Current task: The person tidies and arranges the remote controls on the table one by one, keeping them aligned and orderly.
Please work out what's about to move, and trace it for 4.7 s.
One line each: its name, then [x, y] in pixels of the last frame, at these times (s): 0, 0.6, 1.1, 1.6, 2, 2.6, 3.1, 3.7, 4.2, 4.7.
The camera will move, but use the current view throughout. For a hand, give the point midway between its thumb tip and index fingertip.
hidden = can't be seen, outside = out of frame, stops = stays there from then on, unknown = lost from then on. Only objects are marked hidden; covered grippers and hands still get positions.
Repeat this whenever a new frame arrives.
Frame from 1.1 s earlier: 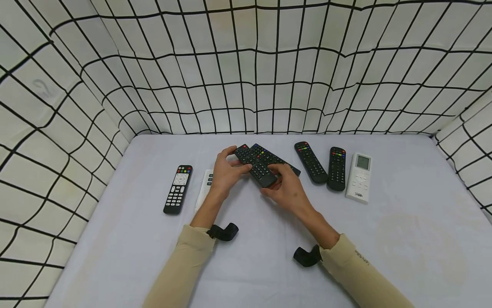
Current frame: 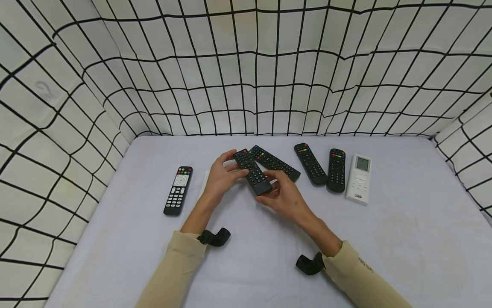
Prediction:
short rectangular black remote: [253, 172] [249, 176] [248, 178] [247, 180] [245, 182] [242, 185] [239, 186] stops
left hand: [232, 161] [231, 161] [230, 163] [230, 163] [231, 164] [229, 167] [228, 168] [226, 168] [227, 169] [227, 172]
right hand: [251, 185] [247, 190] [245, 192] [244, 194] [241, 196] [237, 199] [234, 200] [232, 201] stops

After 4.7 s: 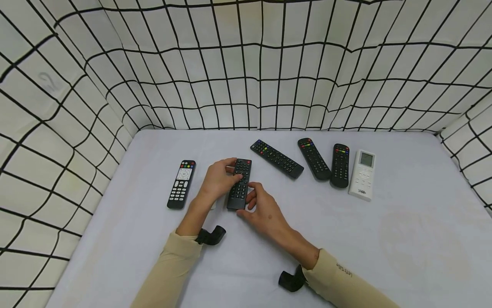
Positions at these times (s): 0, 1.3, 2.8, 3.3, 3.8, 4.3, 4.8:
left hand: [230, 167] [230, 169] [237, 162] [244, 158] [244, 155] [245, 152] [247, 150]
right hand: [234, 197] [234, 198] [256, 184] [270, 176] [283, 170] [285, 170] [288, 171]

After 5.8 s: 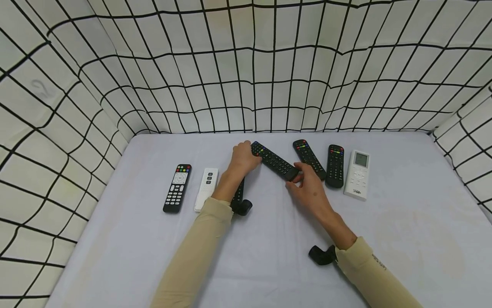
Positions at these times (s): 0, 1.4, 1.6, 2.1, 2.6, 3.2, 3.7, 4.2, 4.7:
long rectangular black remote: [274, 161] [273, 163] [273, 165] [273, 167] [272, 170] [272, 174] [271, 177] [269, 180] [266, 183]
left hand: [245, 151] [245, 147] [247, 147] [248, 147] [247, 151] [250, 152] [252, 153] [251, 155] [252, 159]
right hand: [282, 173] [282, 178] [281, 182] [278, 187] [274, 191] [270, 195] [267, 197] [265, 199] [261, 202]

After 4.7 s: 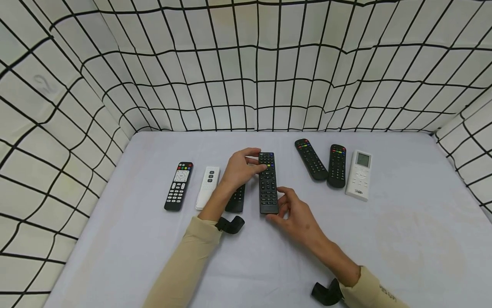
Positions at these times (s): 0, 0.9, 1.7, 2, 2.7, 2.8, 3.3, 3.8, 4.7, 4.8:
long rectangular black remote: [268, 182] [265, 190] [265, 193] [266, 193] [266, 193] [266, 192] [268, 197] stops
left hand: [254, 158] [254, 166] [253, 169] [253, 169] [253, 170] [253, 170] [254, 163] [263, 160] [276, 159] [277, 160]
right hand: [263, 201] [260, 210] [260, 211] [260, 211] [259, 211] [260, 211] [266, 204] [288, 189] [310, 178] [311, 178]

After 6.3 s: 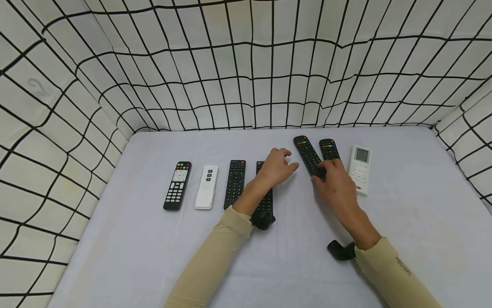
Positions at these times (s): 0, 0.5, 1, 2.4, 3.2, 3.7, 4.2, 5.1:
rounded black remote: [309, 157] [308, 157] [307, 158] [307, 160] [304, 163] [303, 166] [303, 171] [303, 177]
left hand: [284, 159] [284, 158] [283, 156] [280, 148] [281, 145] [281, 148] [283, 152] [285, 156]
right hand: [307, 172] [308, 171] [310, 171] [312, 170] [303, 178] [302, 182] [301, 187] [300, 192]

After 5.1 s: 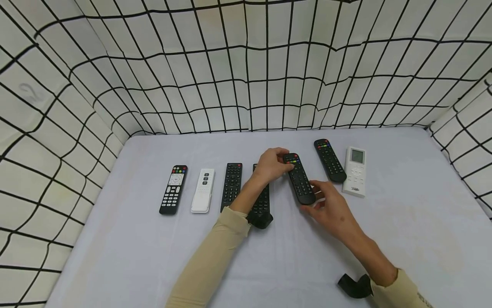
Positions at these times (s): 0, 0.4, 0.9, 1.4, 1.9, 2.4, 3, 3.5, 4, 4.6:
rounded black remote: [300, 179] [297, 184] [293, 187] [290, 190] stops
left hand: [281, 158] [283, 162] [282, 166] [279, 168] [278, 169] [279, 170] [280, 167] [281, 161] [289, 158] [293, 158]
right hand: [297, 194] [292, 199] [287, 203] [284, 205] [284, 205] [284, 206] [290, 200] [313, 184] [328, 177] [328, 173]

